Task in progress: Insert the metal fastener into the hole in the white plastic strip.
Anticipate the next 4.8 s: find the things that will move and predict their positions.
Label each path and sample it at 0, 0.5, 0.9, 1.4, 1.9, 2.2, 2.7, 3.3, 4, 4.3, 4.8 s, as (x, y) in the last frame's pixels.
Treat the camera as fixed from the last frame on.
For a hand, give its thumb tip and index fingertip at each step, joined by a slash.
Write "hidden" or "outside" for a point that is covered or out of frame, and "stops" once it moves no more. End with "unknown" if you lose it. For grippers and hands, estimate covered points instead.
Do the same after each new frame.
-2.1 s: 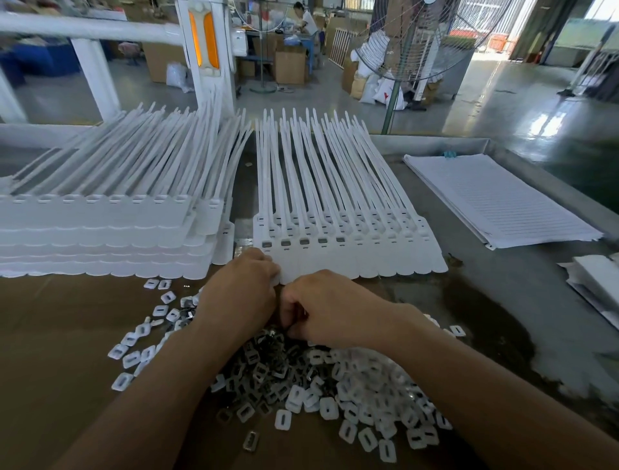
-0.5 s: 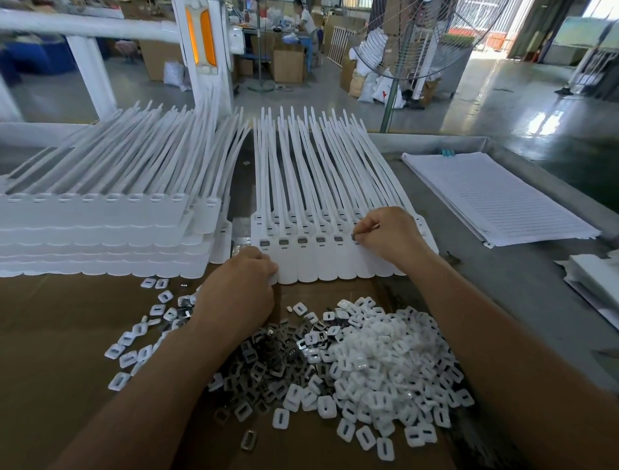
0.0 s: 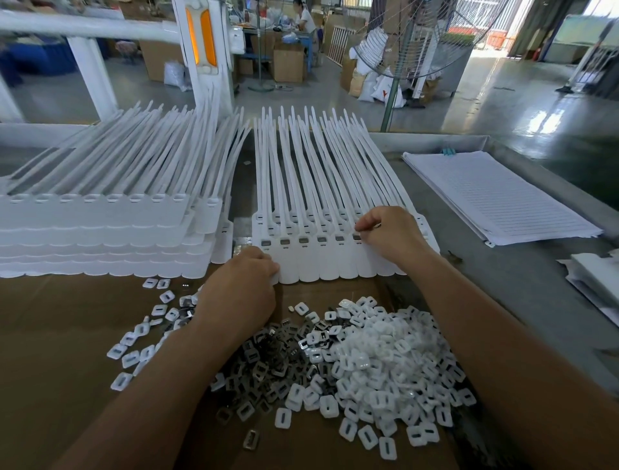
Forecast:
small metal fastener: hidden hidden hidden hidden (304, 312) (319, 293) (375, 231) stops
right hand: (361, 229)/(350, 225) (319, 278)/(315, 275) (297, 326)/(286, 319) (300, 312)/(290, 312) (298, 310)/(300, 312) (312, 292)/(314, 295) (376, 222)/(371, 227) (378, 226)/(372, 231) (376, 226)/(374, 225) (370, 225)/(371, 223) (305, 311)/(293, 306)

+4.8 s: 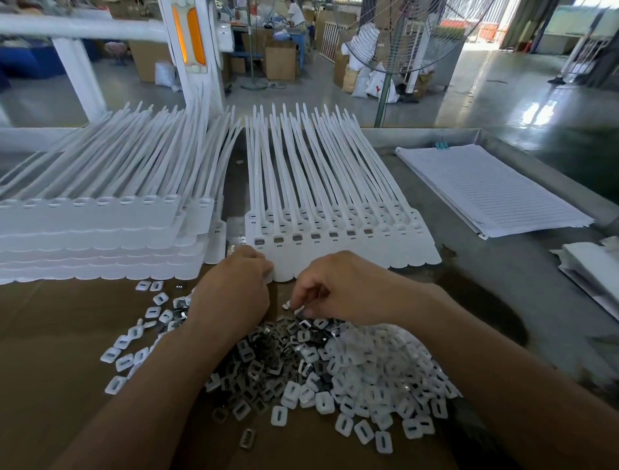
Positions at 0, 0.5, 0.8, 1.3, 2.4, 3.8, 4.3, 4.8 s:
small metal fastener: hidden (294, 312) (300, 296) (376, 226) (384, 230) stops
small metal fastener: hidden hidden hidden hidden hidden hidden (307, 286) (363, 248)
right hand: (298, 311)/(286, 306) (292, 310)/(284, 307) (304, 296)/(290, 296) (375, 224)/(373, 227) (379, 225)/(381, 223) (298, 318)/(298, 314) (299, 283)/(307, 291) (357, 250)/(352, 244)

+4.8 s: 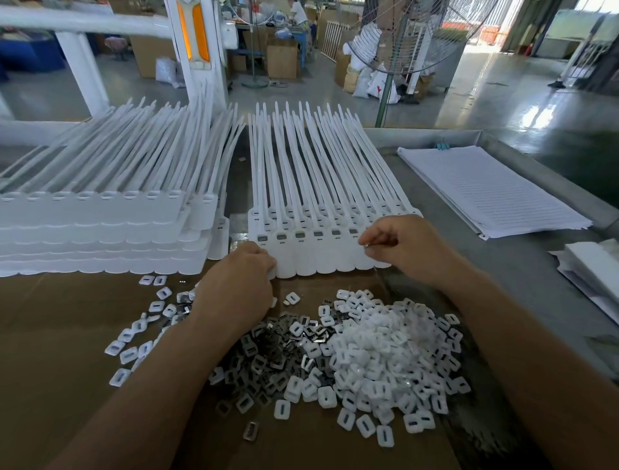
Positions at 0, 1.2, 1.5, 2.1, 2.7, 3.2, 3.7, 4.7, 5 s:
small metal fastener: (366, 246) (401, 227) stops
small metal fastener: hidden hidden hidden hidden (322, 298) (334, 259) (400, 220) (418, 227) (416, 226)
right hand: (359, 248)/(355, 241) (398, 223)/(397, 217) (401, 221)/(397, 216) (347, 245)/(340, 243) (322, 291)/(319, 291) (325, 261)/(327, 262) (398, 221)/(397, 214) (422, 222)/(416, 213) (425, 225)/(415, 216)

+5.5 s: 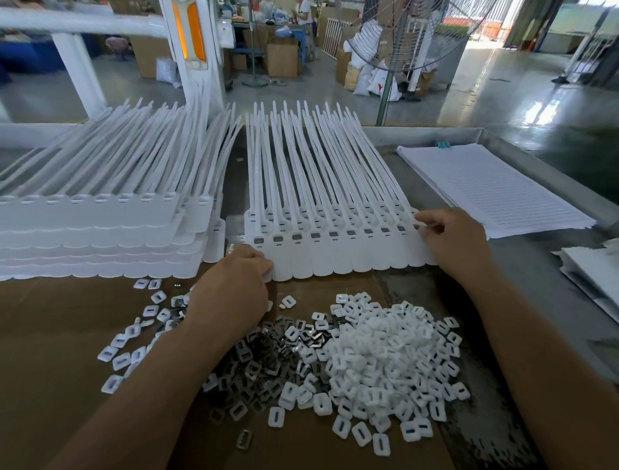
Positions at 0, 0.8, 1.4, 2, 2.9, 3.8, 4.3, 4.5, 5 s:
white slotted plastic cap: hidden hidden hidden (304, 298) (309, 263) (262, 244) stops
left hand: (254, 270)/(273, 256) (257, 272)/(274, 263) (259, 272)/(276, 262) (261, 271)/(277, 258) (257, 274)/(270, 271) (258, 280)/(275, 273) (246, 320)/(270, 287) (253, 317)/(276, 285) (258, 282)/(271, 278)
right hand: (422, 224)/(412, 211) (331, 286)/(332, 291) (334, 316)/(331, 317) (312, 299)/(295, 289) (305, 258)/(305, 263) (263, 237)/(261, 227) (263, 237)/(261, 231) (266, 236)/(265, 231) (260, 237)/(258, 231)

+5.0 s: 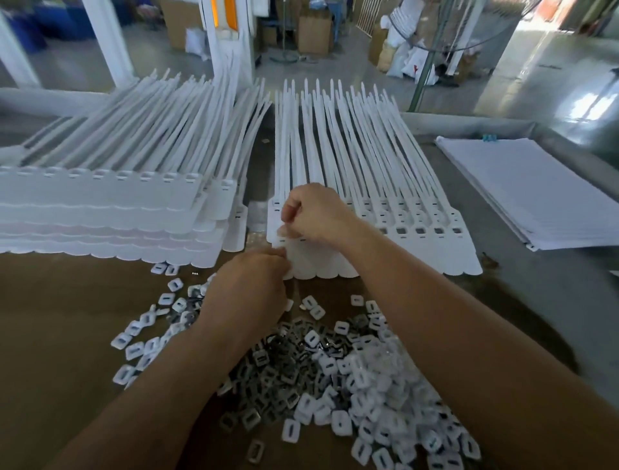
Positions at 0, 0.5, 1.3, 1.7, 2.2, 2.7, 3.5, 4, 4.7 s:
white slotted plastic cap: hidden hidden (370, 307) (373, 288) (344, 233) (300, 225) (301, 230) stops
left hand: (274, 273)/(287, 270) (274, 265)/(289, 260) (273, 261)/(288, 256) (275, 263)/(284, 264) (276, 260)/(286, 262) (277, 263)/(289, 262) (281, 267)/(286, 272) (280, 267)/(290, 266) (277, 258)/(288, 258)
right hand: (279, 225)/(278, 218) (367, 285)/(366, 285) (358, 301)/(362, 304) (361, 280)/(362, 282) (340, 237)/(339, 236) (303, 219)/(303, 221) (310, 223)/(307, 229) (304, 229)/(298, 227) (371, 299)/(369, 295)

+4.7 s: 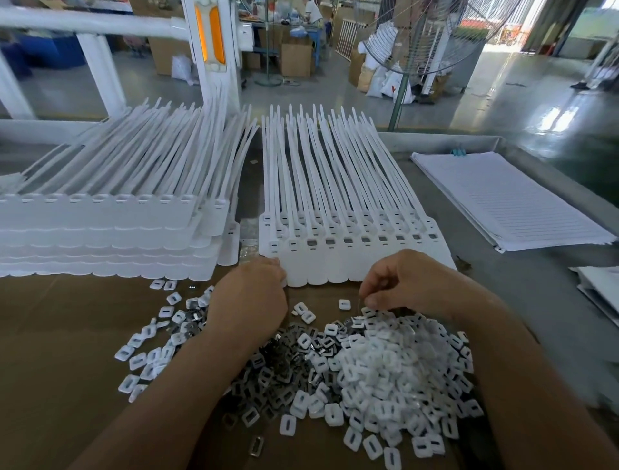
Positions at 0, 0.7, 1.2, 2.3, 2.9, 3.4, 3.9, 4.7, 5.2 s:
white slotted plastic cap: (367, 309) (360, 280) (355, 266) (311, 243) stops
white slotted plastic cap: hidden hidden hidden hidden hidden hidden (375, 292) (360, 261) (330, 240)
right hand: (359, 304)/(357, 300) (352, 278)/(356, 280) (349, 267)/(346, 263) (309, 241)/(304, 237) (321, 240)/(309, 232) (375, 299)/(377, 296) (372, 285)/(373, 294) (355, 265)/(352, 259) (327, 236)/(320, 232)

